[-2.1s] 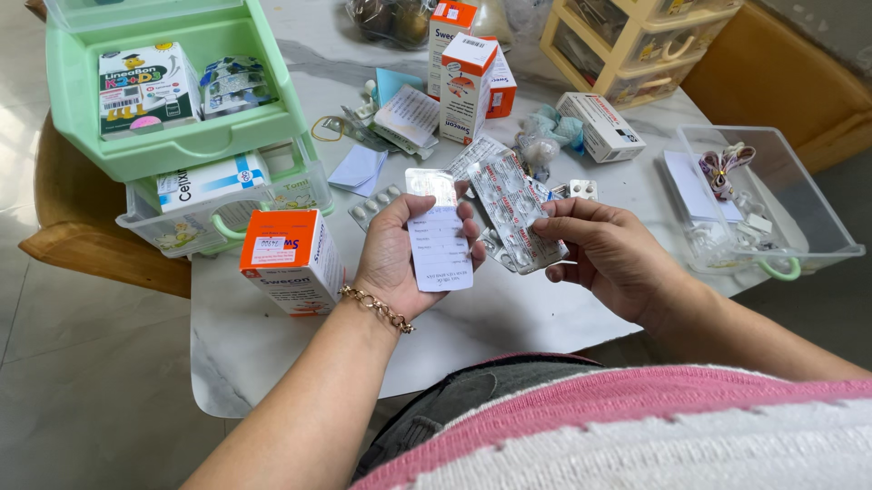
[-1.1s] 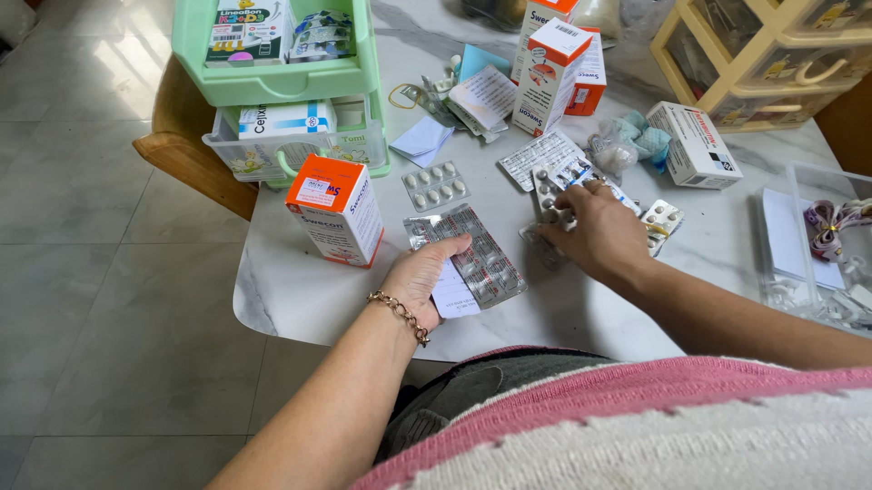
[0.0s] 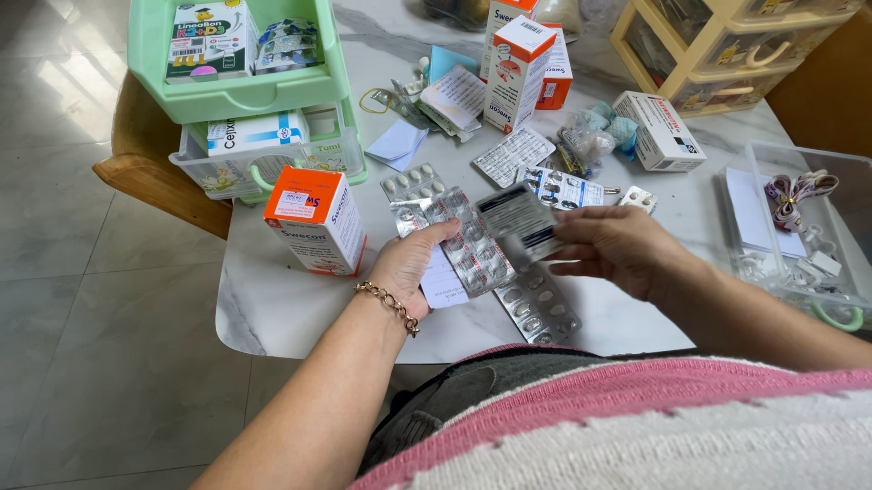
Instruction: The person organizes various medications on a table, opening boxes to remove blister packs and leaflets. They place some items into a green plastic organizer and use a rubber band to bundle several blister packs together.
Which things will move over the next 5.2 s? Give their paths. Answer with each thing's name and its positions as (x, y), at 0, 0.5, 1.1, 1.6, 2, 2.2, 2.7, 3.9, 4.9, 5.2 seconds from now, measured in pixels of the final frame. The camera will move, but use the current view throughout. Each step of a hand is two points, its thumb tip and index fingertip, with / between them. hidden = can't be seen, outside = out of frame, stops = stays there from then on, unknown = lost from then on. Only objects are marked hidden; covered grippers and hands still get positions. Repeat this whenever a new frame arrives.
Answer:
blister pack with white paper label: (432, 259) (428, 264) (428, 257) (432, 251) (418, 228) (418, 226) (418, 226) (406, 220) (406, 225) (406, 227)
silver blister pack with red print: (470, 242) (462, 244) (462, 237) (464, 232) (435, 204) (438, 203) (437, 202) (428, 195) (430, 201) (427, 203)
silver blister pack with dark blue bands: (523, 223) (490, 209) stops
large silver blister pack of oval pills: (535, 304) (541, 276) stops
narrow silver blister strip: (407, 109) (407, 109) (407, 109) (407, 109) (407, 109) (407, 109) (427, 109) (447, 173) stops
small cut piece of blister pack: hidden hidden hidden hidden hidden hidden hidden (376, 94) (381, 99) (375, 113)
left hand: (455, 224)/(459, 223) (446, 228)/(449, 227) (447, 218)/(453, 217) (452, 214)/(454, 213) (428, 192)/(433, 191) (426, 194)/(429, 196) (429, 193)/(430, 194) (415, 187)/(419, 191) (414, 193)/(418, 195) (416, 196)/(418, 197)
right hand: (563, 222)/(557, 221) (535, 279)/(544, 242) (510, 238)/(512, 240) (595, 219)/(639, 173) (459, 163)/(450, 149) (453, 150)/(436, 139) (489, 122)/(469, 124) (388, 111)/(378, 104) (382, 112)/(409, 116) (379, 113)/(399, 108)

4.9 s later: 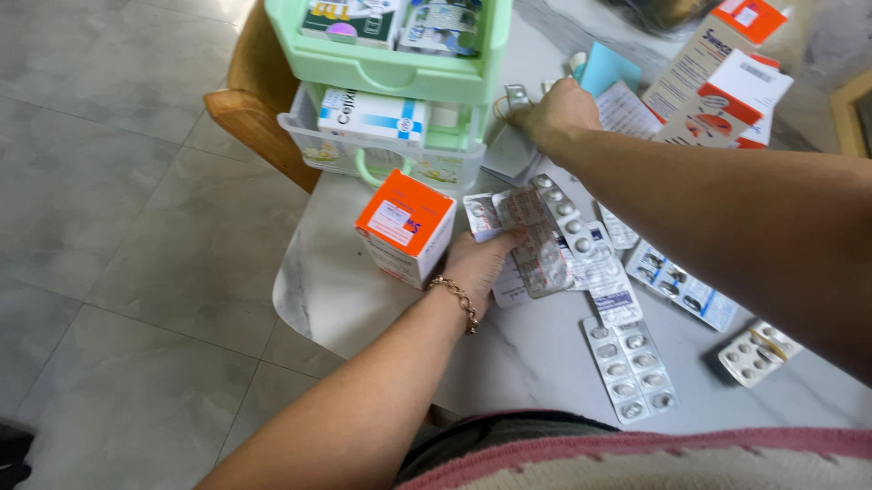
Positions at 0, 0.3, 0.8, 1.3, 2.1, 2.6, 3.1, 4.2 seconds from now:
blister pack with white paper label: (500, 259) (499, 261) (509, 269) (539, 290) (557, 321) (558, 355) (506, 336) (491, 320)
silver blister pack with red print: (537, 242) (533, 243) (551, 251) (590, 281) (608, 321) (600, 356) (525, 336) (501, 318)
large silver blister pack of oval pills: (628, 366) (628, 366) (628, 366) (628, 366) (628, 366) (628, 366) (628, 366) (662, 353)
small cut piece of blister pack: (516, 98) (504, 112) (622, 210) (632, 255) (643, 296) (608, 351) (539, 322) (511, 301)
yellow rubber band: hidden hidden (620, 219) (676, 270) hidden hidden hidden (546, 365)
left hand: (524, 230)/(524, 227) (524, 233)/(522, 230) (544, 236)/(548, 230) (602, 281)/(593, 256) (618, 322)/(607, 291) (610, 352)/(612, 337) (546, 302)/(558, 307) (526, 286)/(527, 288)
right hand: (512, 114)/(541, 126) (509, 114)/(533, 114) (637, 219)/(647, 214) (675, 271)/(675, 258) (670, 296)/(656, 304) (634, 340)/(625, 351) (593, 336)/(576, 344) (712, 378)/(709, 357)

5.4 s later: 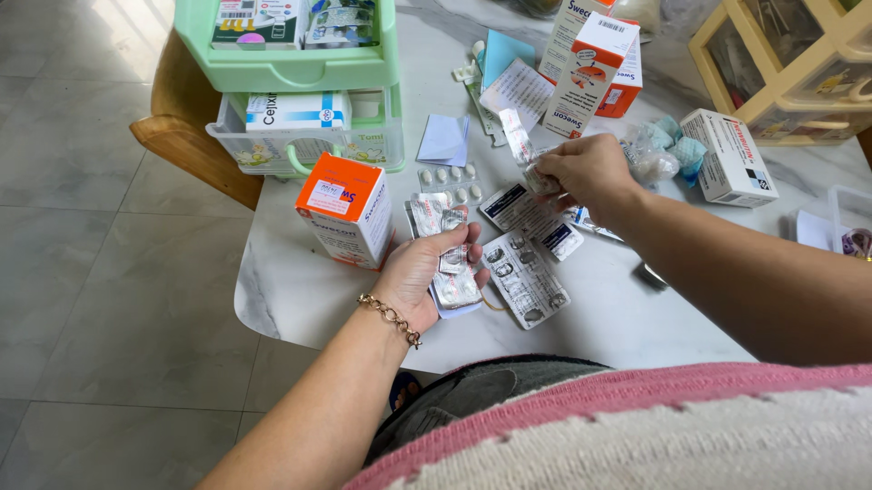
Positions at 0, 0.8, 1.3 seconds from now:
blister pack with white paper label: (436, 259) (451, 247) (469, 260)
silver blister pack with red print: (447, 252) (465, 242) (484, 252)
narrow silver blister strip: (526, 152) (541, 173) (539, 220)
small cut piece of blister pack: (454, 242) (488, 239) hidden
left hand: (462, 229)/(466, 218) (489, 215)/(490, 204) (518, 216)/(519, 211)
right hand: (539, 164)/(538, 165) (558, 187)/(551, 194) (550, 225)/(548, 234)

